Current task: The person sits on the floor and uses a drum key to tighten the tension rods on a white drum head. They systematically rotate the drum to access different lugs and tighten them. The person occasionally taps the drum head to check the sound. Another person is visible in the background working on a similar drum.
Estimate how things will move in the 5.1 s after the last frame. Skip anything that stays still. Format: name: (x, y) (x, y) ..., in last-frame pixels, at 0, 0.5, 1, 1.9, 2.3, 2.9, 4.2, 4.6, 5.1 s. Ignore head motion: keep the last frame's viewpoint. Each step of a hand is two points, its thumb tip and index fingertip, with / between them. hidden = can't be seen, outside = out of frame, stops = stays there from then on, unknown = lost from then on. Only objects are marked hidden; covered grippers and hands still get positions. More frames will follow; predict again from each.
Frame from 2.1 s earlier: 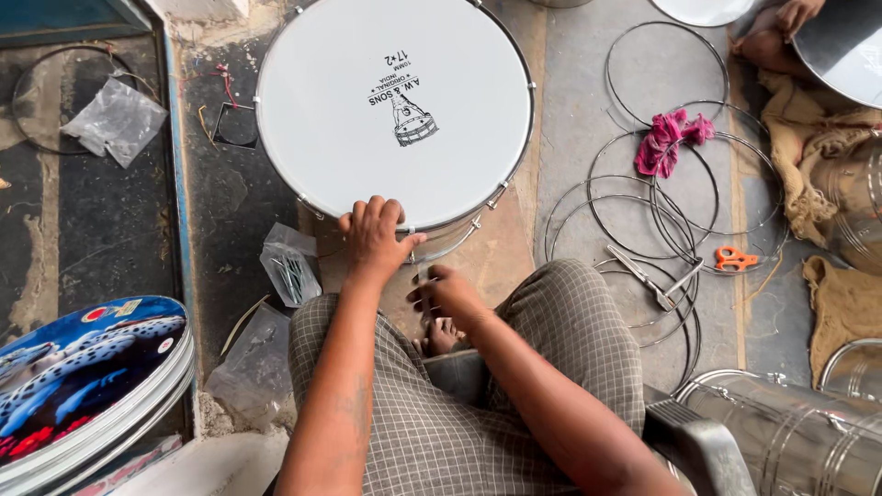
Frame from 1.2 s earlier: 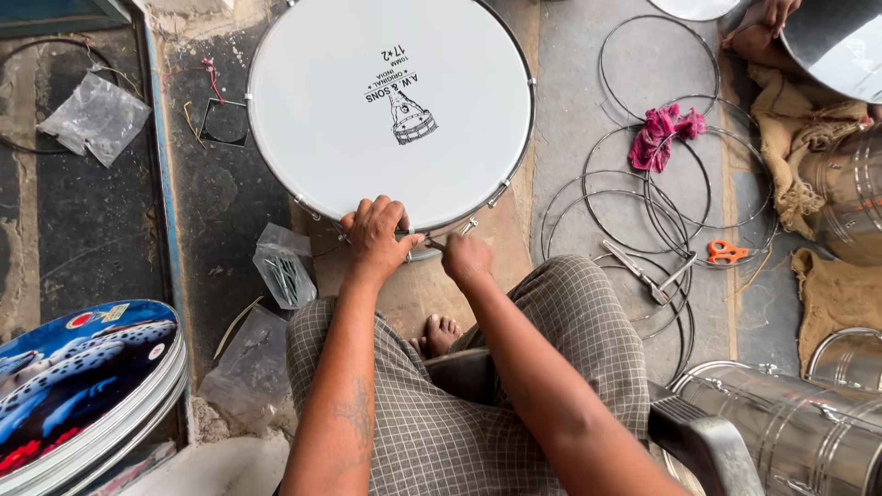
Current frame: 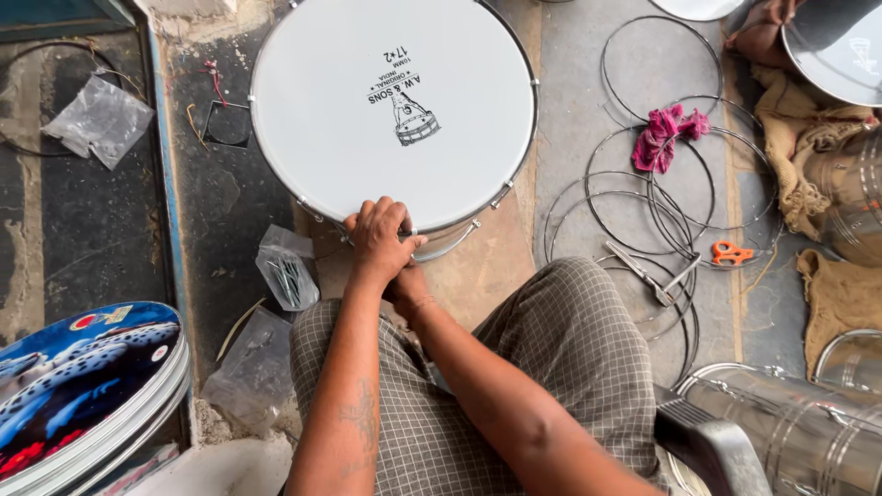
small metal wrench (drum key): (421, 267) (439, 252) (435, 255) (427, 260) (418, 276) (425, 252) hidden hidden hidden
right hand: (382, 258)/(379, 253) (444, 261)/(446, 264) (401, 248)/(398, 252) (419, 263)/(414, 260) (415, 280)/(416, 277) (428, 259)/(434, 269) (398, 265)/(393, 263) (396, 251)/(388, 251) (388, 252)/(381, 250)

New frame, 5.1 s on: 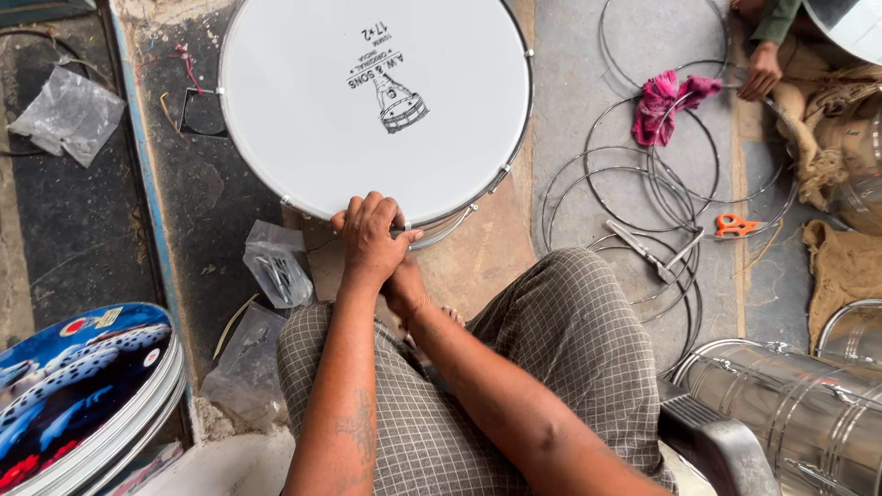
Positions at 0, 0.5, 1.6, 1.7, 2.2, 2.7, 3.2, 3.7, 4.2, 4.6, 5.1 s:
steel drum with white printed head: (375, 105) (377, 106) (391, 93) (388, 99) (394, 89) (369, 94) (382, 98) stops
small metal wrench (drum key): hidden (409, 264) (547, 121) (557, 119) (433, 265) (406, 276) (406, 266) (404, 262) (401, 263) (402, 261) (408, 266)
left hand: (421, 235)/(398, 226) (422, 236)/(398, 225) (358, 204)/(352, 209) (370, 213)/(363, 224) (420, 226)/(394, 211) (428, 229)/(404, 220) stops
right hand: (380, 248)/(374, 246) (408, 260)/(404, 265) (533, 123)/(531, 137) (540, 127)/(534, 135) (431, 254)/(429, 254) (417, 240)/(413, 247) (420, 234)/(411, 244) (414, 234)/(410, 243) (412, 237)/(407, 247) (414, 233)/(407, 245) (402, 269)/(397, 267)

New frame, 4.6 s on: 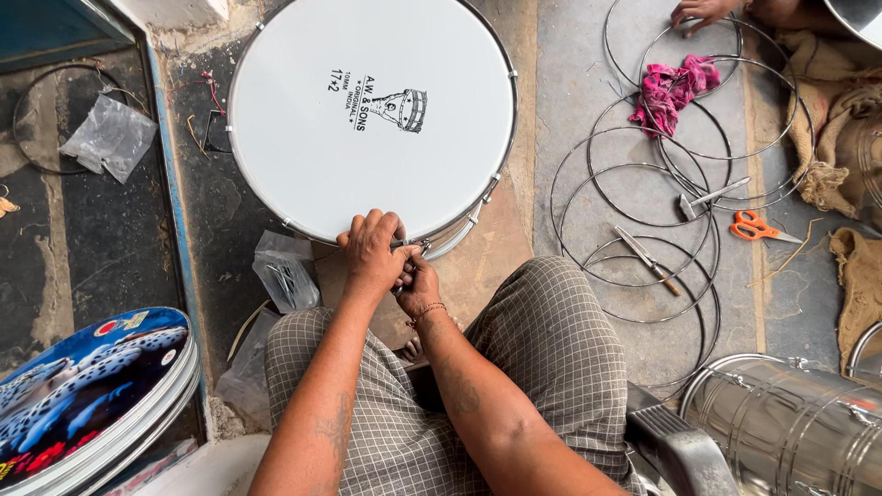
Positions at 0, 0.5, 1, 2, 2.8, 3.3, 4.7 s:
small metal wrench (drum key): (405, 276) (411, 281) (414, 278) (420, 273) (426, 273) (430, 273) (465, 235)
left hand: (419, 252)/(399, 240) (421, 249)/(399, 235) (423, 247)/(402, 233) (424, 249)/(402, 235) (424, 248)/(403, 233) (423, 247)/(401, 233) (285, 192)/(280, 202)
right hand: (417, 249)/(411, 260) (405, 284)/(401, 282) (401, 262)/(394, 267) (408, 278)/(410, 266) (395, 257)/(391, 255) (431, 279)/(429, 280) (481, 219)/(475, 214)

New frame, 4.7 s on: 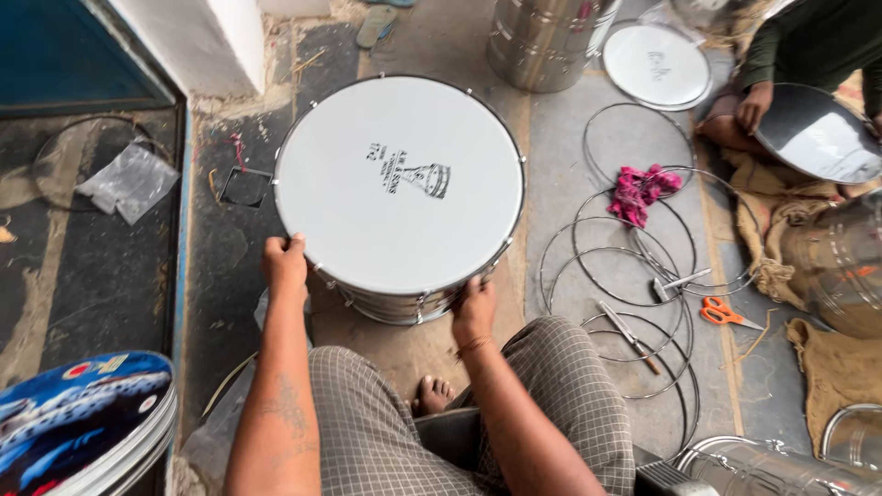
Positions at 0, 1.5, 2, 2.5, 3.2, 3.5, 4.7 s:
steel drum with white printed head: (398, 190) (382, 175) (415, 200) (448, 225) (392, 178) (389, 179) (379, 186)
small metal wrench (drum key): (462, 292) hidden hidden hidden (396, 340) (421, 311) (416, 318)
left hand: (301, 238)/(294, 248) (421, 300)/(392, 283) unknown
right hand: (477, 278)/(472, 273) (386, 316)/(378, 319) (474, 327)/(468, 329) (481, 340)/(477, 340) (394, 326)/(395, 320) (439, 309)/(440, 312) (423, 334)/(427, 338)

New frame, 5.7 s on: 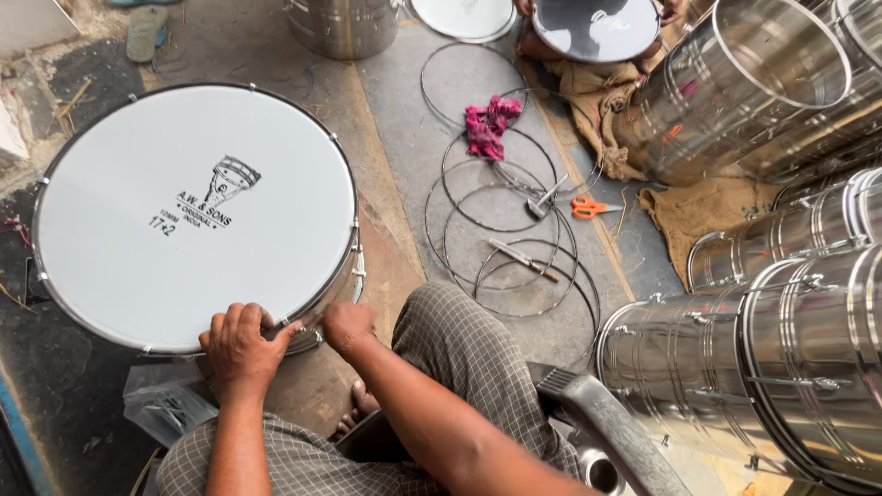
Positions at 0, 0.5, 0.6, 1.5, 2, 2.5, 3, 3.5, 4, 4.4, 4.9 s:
small metal wrench (drum key): (316, 332) (315, 354) (313, 353) (312, 357) (307, 357) (325, 328) (305, 368) (330, 328) (304, 372) (327, 326) (305, 369)
right hand: (328, 320)/(336, 323) (314, 362)/(314, 363) (313, 363)/(311, 364) (309, 373)/(308, 367) (297, 365)/(296, 359) (343, 331)/(342, 327) (293, 360)/(289, 354) (343, 318)/(348, 314) (293, 350)/(287, 351) (343, 319)/(346, 318) (294, 354)/(292, 342)

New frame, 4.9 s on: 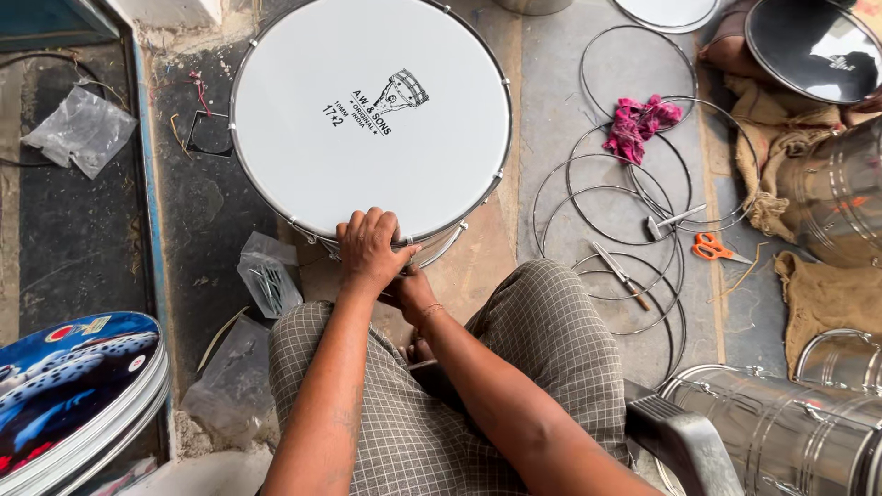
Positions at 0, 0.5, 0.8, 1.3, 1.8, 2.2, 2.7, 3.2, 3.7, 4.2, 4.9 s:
steel drum with white printed head: (369, 124) (370, 121) (369, 127) (368, 124) (388, 133) (383, 139) (372, 136) (362, 129) stops
small metal wrench (drum key): (391, 291) (429, 251) (407, 284) (415, 263) (480, 247) (489, 214) (483, 210) (403, 276) (420, 255) (401, 283) (417, 257)
left hand: (417, 250)/(391, 236) (417, 251)/(392, 237) (418, 250)/(392, 234) (416, 250)/(391, 234) (292, 181)/(265, 182) (292, 213)/(296, 231) (409, 244)/(383, 235) (420, 249)/(397, 238) stops
right hand: (387, 273)/(388, 262) (438, 257)/(440, 253) (408, 278)/(401, 283) (421, 271)/(418, 272) (472, 241)/(470, 251) (474, 217)/(473, 226) (477, 216)/(474, 211) (394, 280)/(390, 277) (438, 256)/(442, 254) (386, 282)/(383, 278) (429, 270)/(435, 267)

